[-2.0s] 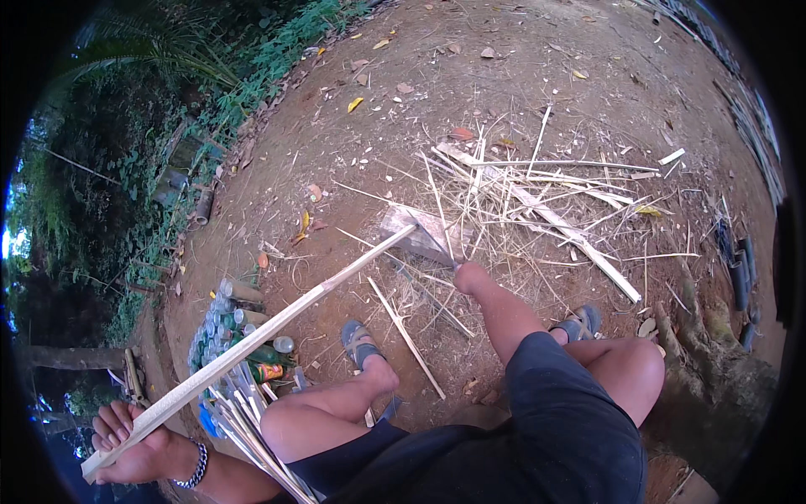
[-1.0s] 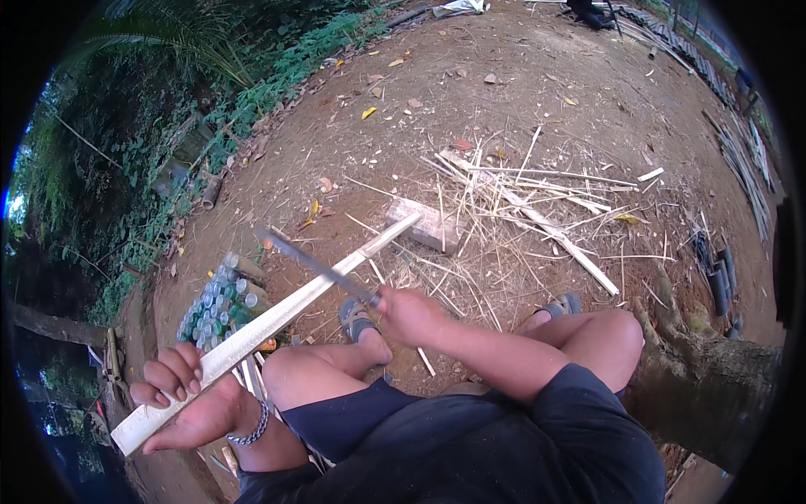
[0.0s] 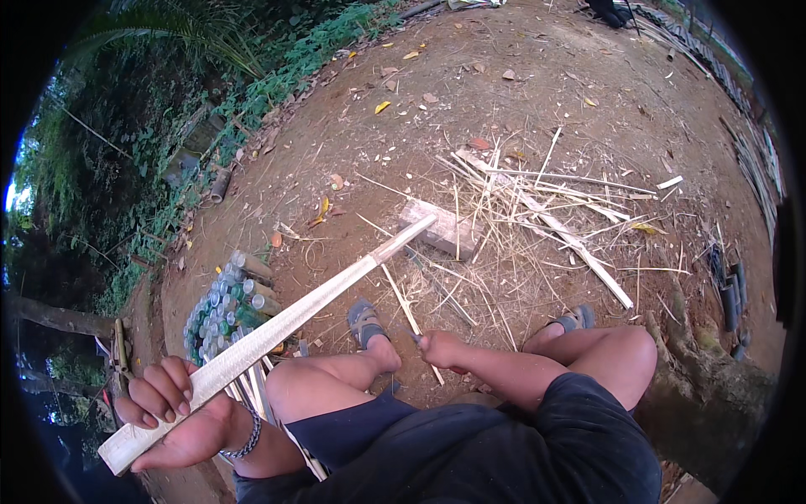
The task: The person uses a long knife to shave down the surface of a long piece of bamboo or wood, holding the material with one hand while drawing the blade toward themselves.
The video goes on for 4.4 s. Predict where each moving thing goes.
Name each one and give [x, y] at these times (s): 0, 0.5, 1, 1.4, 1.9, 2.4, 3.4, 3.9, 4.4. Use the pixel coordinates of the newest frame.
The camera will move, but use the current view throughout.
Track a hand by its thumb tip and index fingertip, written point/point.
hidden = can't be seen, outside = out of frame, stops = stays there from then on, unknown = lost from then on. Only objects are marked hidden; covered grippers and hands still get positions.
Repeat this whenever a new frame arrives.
long bamboo slat: [310, 305] [316, 321] [312, 335] [318, 319] [325, 272] [314, 265] [309, 254] [299, 260] [300, 255]
long knife with red handle: [419, 340] [323, 316] [335, 306] [394, 261] [425, 241] [408, 238] [445, 235] [430, 241] [438, 241]
left hand: [137, 475]/[150, 421] outside/[169, 447] outside/[177, 456] [164, 502]/[170, 442] [101, 442]/[127, 396] [62, 380]/[96, 343] [56, 342]/[91, 313] [66, 352]/[101, 326] [82, 378]/[107, 335]
right hand: [425, 352]/[429, 348] [386, 350]/[387, 334] [403, 331]/[406, 316] [419, 312]/[424, 299] [439, 277]/[442, 273] [427, 272]/[431, 264] [449, 258]/[451, 257] [444, 264]/[447, 266] [436, 270]/[444, 265]

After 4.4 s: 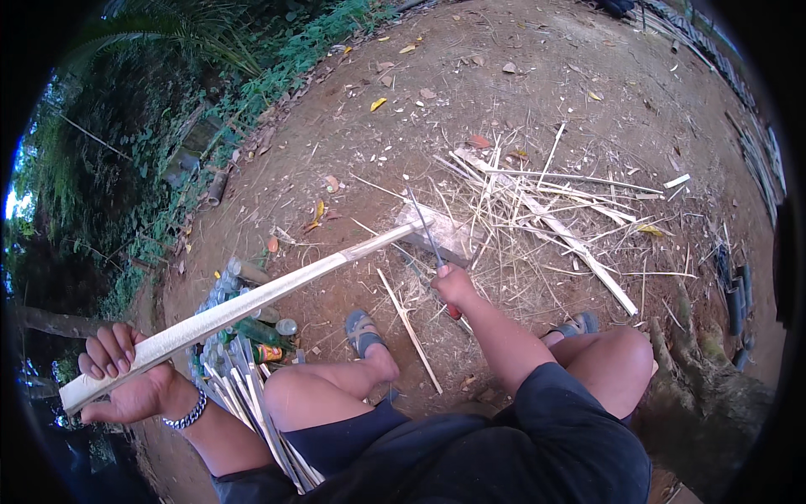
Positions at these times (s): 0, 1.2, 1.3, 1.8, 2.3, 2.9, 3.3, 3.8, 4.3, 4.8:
long bamboo slat: [280, 287] [426, 197] [422, 202] [400, 204] [371, 229] [307, 364] [220, 379] [182, 357] [178, 339] [239, 309]
long knife with red handle: [435, 249] [438, 225] [436, 231] [426, 219] [396, 219] [338, 327] [386, 339] [464, 310] [467, 305] [453, 290]
left hand: [84, 423]/[100, 380] [418, 368]/[415, 351] [412, 371]/[407, 352] [389, 391]/[379, 379] [352, 435]/[358, 426] [243, 496]/[228, 463] [128, 414]/[141, 395] [87, 388]/[96, 351] [74, 373]/[81, 328] [59, 366]/[65, 329]
right hand: [432, 280]/[440, 275] [412, 257]/[417, 260] [416, 257]/[413, 260] [398, 270]/[386, 265] [373, 279]/[356, 275] [323, 329]/[320, 328] [377, 350]/[378, 353] [445, 317]/[448, 319] [444, 317]/[447, 319] [442, 329]/[454, 313]

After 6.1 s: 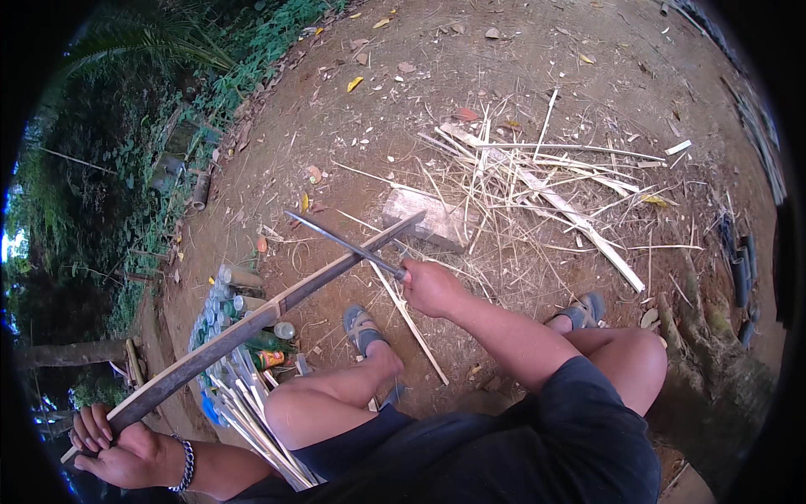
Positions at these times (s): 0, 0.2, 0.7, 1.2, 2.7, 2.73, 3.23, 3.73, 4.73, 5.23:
long bamboo slat: [270, 312] [263, 313] [239, 317] [238, 364] [246, 332] [244, 340] [258, 359] [267, 326] [265, 303] [247, 331]
long knife with red handle: [365, 253] [449, 240] [455, 247] [295, 288] [414, 246] [394, 241] [375, 251] [376, 245] [390, 231] [415, 241]
right hand: [415, 274]/[417, 270] [457, 260]/[460, 257] [446, 283]/[451, 282] [360, 328]/[361, 312] [417, 281]/[423, 271] [407, 286]/[413, 274] [405, 292]/[406, 277] [403, 287]/[407, 277] [420, 254]/[424, 248] [421, 264]/[428, 259]

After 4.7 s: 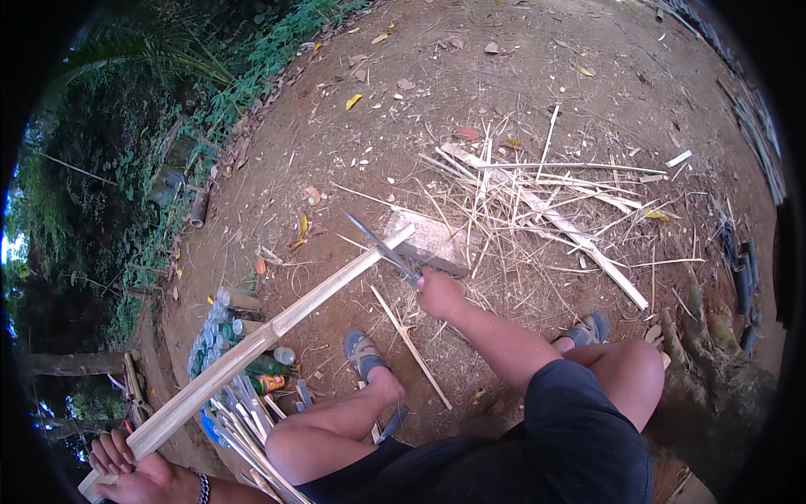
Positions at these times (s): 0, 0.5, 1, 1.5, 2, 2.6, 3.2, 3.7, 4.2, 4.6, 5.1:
long bamboo slat: [267, 335] [249, 369] [256, 400] [266, 390] [273, 365] [269, 339] [267, 340] [266, 341] [260, 338] [256, 339] [257, 332]
long knife with red handle: [393, 257] [419, 268] [289, 341] [292, 341] [306, 338] [426, 251] [397, 256] [397, 269] [434, 247] [429, 258] [433, 255]
left hand: [93, 484]/[108, 468] outside/[125, 487] outside outside outside/[151, 503] unknown
right hand: [424, 281]/[427, 274] [425, 291]/[432, 286] [351, 373]/[351, 361] [354, 367]/[357, 357] [368, 347]/[365, 340] [439, 279]/[441, 276] [429, 282]/[433, 278] [434, 286]/[437, 283] [445, 277]/[452, 277] [442, 282]/[446, 274] [446, 285]/[449, 282]

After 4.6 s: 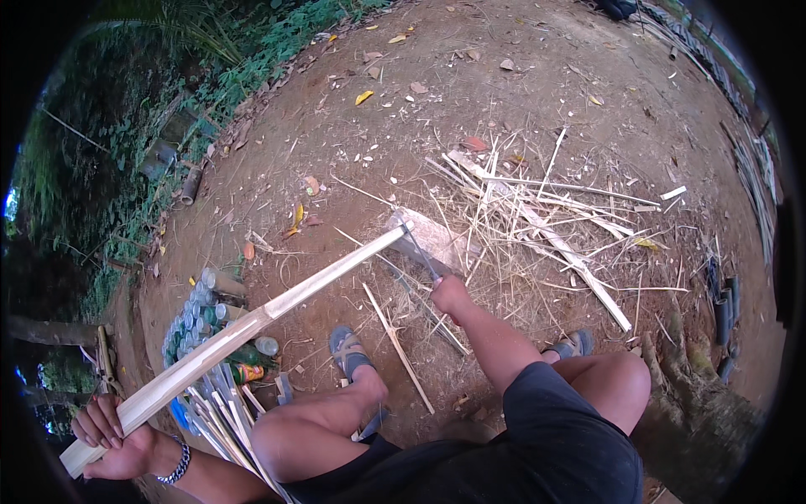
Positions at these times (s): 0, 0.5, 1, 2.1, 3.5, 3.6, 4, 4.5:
long bamboo slat: [249, 325] [250, 318] [251, 320] [254, 338] [253, 374] [257, 368] [256, 345] [253, 327]
long knife with red handle: [424, 260] [429, 257] [411, 255] [394, 257] [378, 272] [343, 282] [394, 258] [353, 263]
right hand: [436, 285]/[439, 277] [439, 288]/[442, 285] [427, 283]/[430, 281] [423, 285]/[429, 280] [400, 307]/[401, 301] [382, 318]/[383, 311] [419, 290]/[420, 285] [404, 283]/[401, 279]

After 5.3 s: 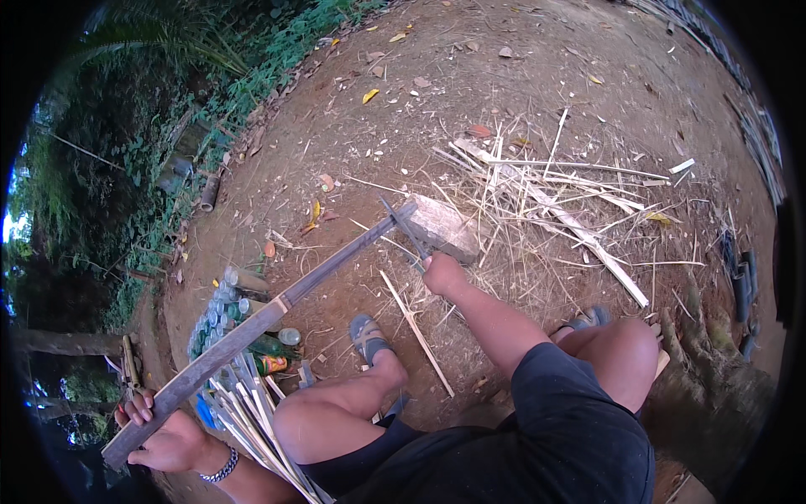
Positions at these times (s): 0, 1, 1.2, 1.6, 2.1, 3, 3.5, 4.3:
long knife with red handle: [412, 238] [432, 249] [348, 263] [394, 244] [428, 227] [419, 229] [397, 235] [433, 221]
left hand: [128, 458]/[126, 417] [132, 481]/[136, 444] [137, 486]/[146, 450] [127, 472]/[144, 448] [104, 441]/[126, 423] [129, 428]/[149, 414] [136, 433]/[157, 419] [140, 433]/[159, 421]
right hand: [428, 265]/[433, 264] [431, 277]/[436, 272] [386, 308]/[388, 298] [419, 277]/[421, 271] [440, 251]/[443, 248] [429, 249]/[434, 248] [422, 259]/[423, 257] [446, 247]/[453, 244]

